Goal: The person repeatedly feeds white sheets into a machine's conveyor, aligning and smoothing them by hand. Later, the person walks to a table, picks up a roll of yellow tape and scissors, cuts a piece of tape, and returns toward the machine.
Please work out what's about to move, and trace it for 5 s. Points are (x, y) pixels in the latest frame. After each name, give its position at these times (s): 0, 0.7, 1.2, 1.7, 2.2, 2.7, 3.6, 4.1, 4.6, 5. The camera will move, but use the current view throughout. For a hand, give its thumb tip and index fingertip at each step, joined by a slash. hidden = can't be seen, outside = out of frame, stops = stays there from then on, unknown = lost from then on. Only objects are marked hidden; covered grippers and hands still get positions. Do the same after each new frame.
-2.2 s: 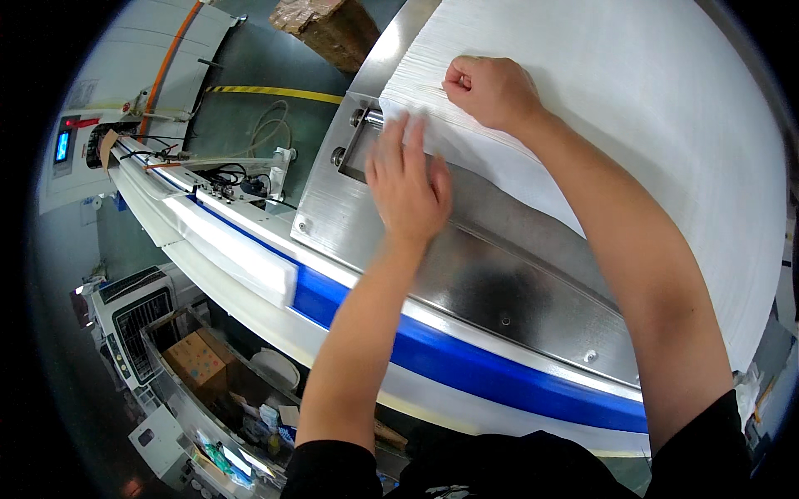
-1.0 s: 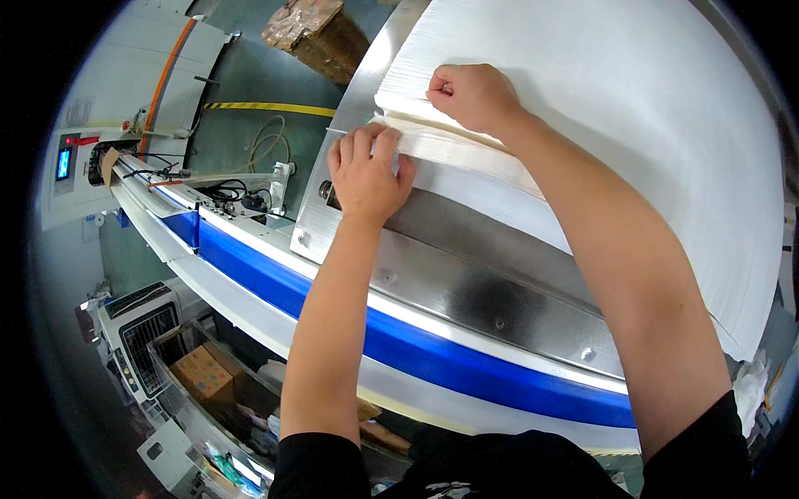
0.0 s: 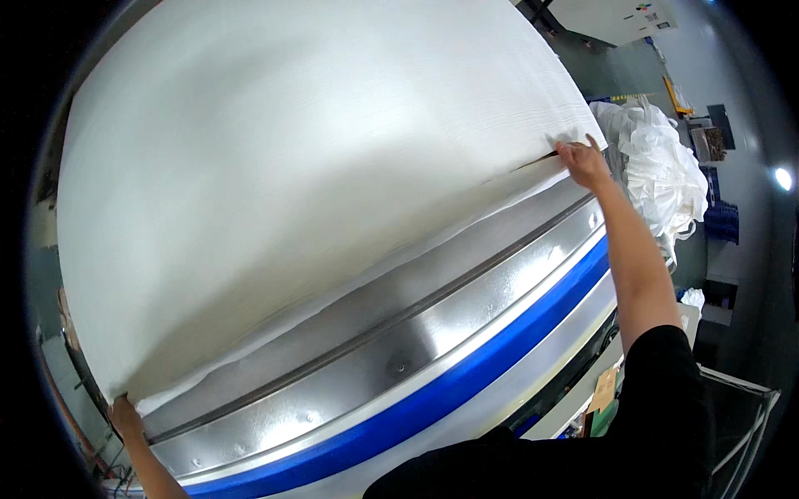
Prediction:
long stack of folded white sheets: (368, 256) (354, 284) (411, 389) (401, 404) (439, 379) (379, 408) stops
left hand: (125, 405)/(123, 395) (115, 415)/(114, 403) (191, 497)/(193, 486) (202, 489)/(197, 489) (229, 418)/(223, 404) (196, 421)/(183, 412) (185, 387)/(167, 381) (134, 382)/(114, 378) stops
right hand: (561, 147)/(563, 153) (633, 149)/(622, 134) (652, 226)/(641, 219) (638, 242)/(639, 242) (621, 284)/(613, 270) (585, 269)/(584, 260) (114, 353)/(116, 346) (115, 342)/(118, 335) stops

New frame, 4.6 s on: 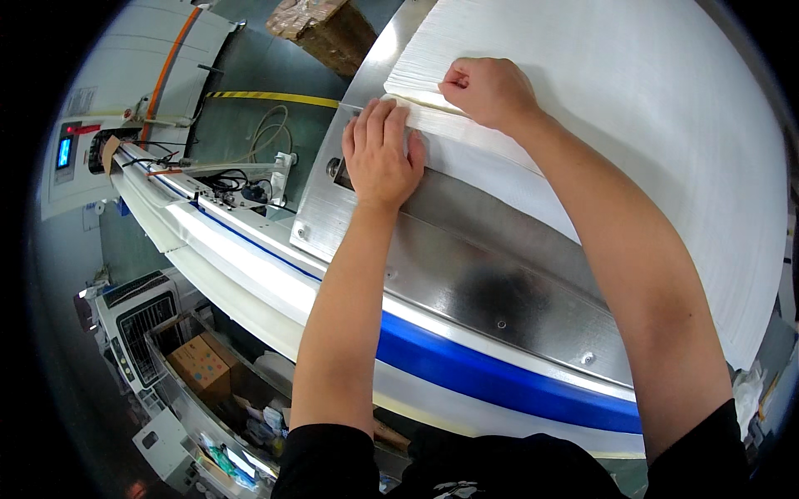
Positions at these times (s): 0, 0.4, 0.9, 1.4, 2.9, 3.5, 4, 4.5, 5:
long stack of folded white sheets: (518, 155) (525, 162) (530, 174) (554, 229) (549, 343) (508, 385) (548, 384) (545, 394) (545, 394)
left hand: (411, 134)/(403, 107) (411, 136)/(402, 105) (404, 146)/(400, 127) (369, 149)/(393, 118) (242, 202)/(261, 191) (288, 283)/(280, 280) (338, 246)/(331, 222) (387, 253)/(379, 231) (430, 195)/(415, 165)
right hand: (448, 89)/(456, 84) (451, 86)/(454, 86) (444, 90)/(448, 89) (694, 292)/(689, 302) (729, 427)/(733, 414) (689, 441)/(688, 443) (682, 448)/(687, 441) (690, 430)/(700, 419) (697, 364)/(699, 356)

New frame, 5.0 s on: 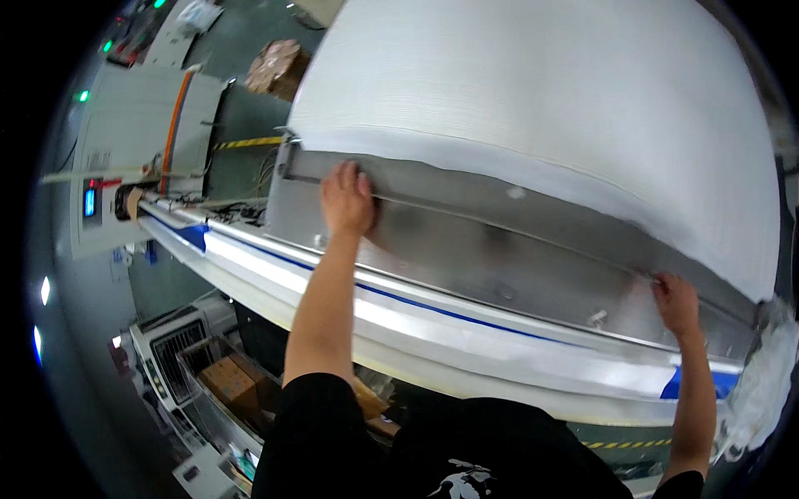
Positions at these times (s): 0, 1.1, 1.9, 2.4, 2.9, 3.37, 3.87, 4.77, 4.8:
long stack of folded white sheets: hidden hidden (475, 138) (488, 158) (519, 196) (569, 236) (556, 252) (506, 371) (506, 369)
left hand: (363, 180)/(352, 165) (331, 142)/(312, 117) (331, 137)/(321, 119) (329, 150)/(320, 136) (308, 163)/(321, 134) (286, 140)/(289, 135) (271, 150)/(279, 142) (265, 283)/(268, 280) (267, 282)/(269, 280)
right hand: (658, 287)/(659, 279) (347, 101)/(355, 97) (350, 98)/(357, 96) (345, 97)/(353, 98) (639, 206)/(643, 221) (741, 274)/(740, 278) (755, 308)/(756, 296) (724, 407)/(723, 403) (723, 407)/(722, 404)

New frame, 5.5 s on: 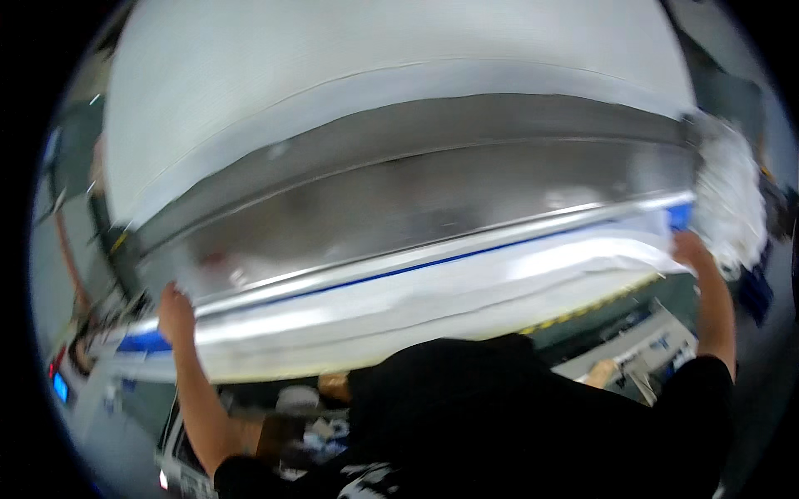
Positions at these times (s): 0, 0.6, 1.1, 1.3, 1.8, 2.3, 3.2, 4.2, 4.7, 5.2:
long stack of folded white sheets: (437, 284) (407, 280) (407, 280) (407, 280) (407, 280) (407, 280) (407, 280) hidden hidden hidden
long stack of folded white sheets: hidden hidden hidden hidden hidden hidden (343, 98) (438, 148) (408, 140) (382, 255)
left hand: (183, 292)/(173, 283) (189, 264)/(181, 255) (180, 230)/(168, 223) (184, 223)/(170, 216) (188, 227)/(173, 219) (142, 208)/(124, 198) (151, 228)/(140, 215) (127, 235)/(125, 226) (111, 240)/(116, 229) (151, 324)/(150, 324)
right hand: (679, 255)/(680, 248) (640, 228)/(645, 214) (320, 165)/(325, 154) (168, 173)/(170, 164) (136, 174)/(141, 167) (137, 172)/(142, 163) (146, 195)/(155, 184) (670, 120)/(667, 113) (709, 136)/(703, 118) unknown

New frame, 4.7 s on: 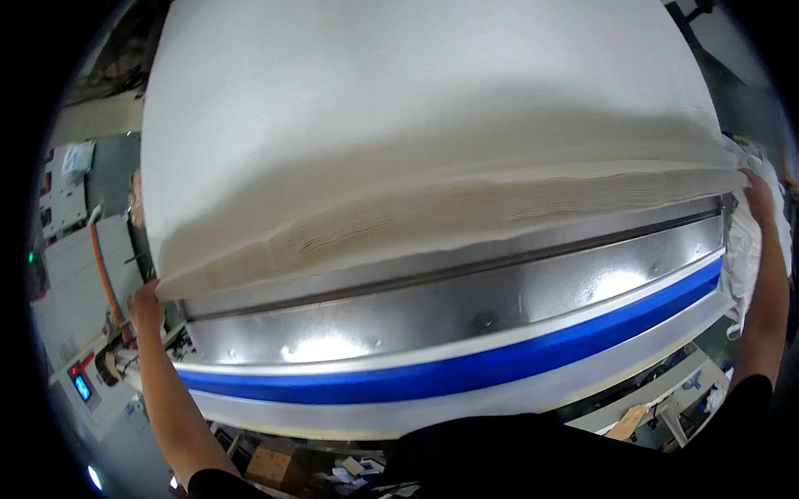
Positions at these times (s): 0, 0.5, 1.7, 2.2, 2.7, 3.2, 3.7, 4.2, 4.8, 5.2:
long stack of folded white sheets: (456, 212) (414, 330) (492, 351) (517, 341) (496, 340) (565, 278) stops
left hand: (152, 296)/(157, 285) (195, 375)/(194, 373) (230, 375)/(226, 364) (247, 374)/(243, 366) (257, 369)/(249, 356) (234, 346)/(229, 338) (99, 288)/(97, 281) unknown

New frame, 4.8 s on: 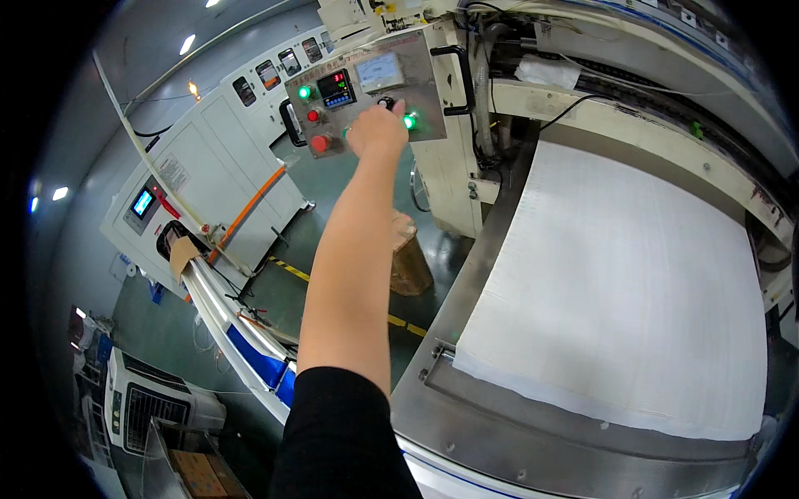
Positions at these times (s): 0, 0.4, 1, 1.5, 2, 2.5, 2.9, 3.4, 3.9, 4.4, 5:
left hand: (400, 111)/(379, 120) (510, 428)/(509, 420) outside outside unknown

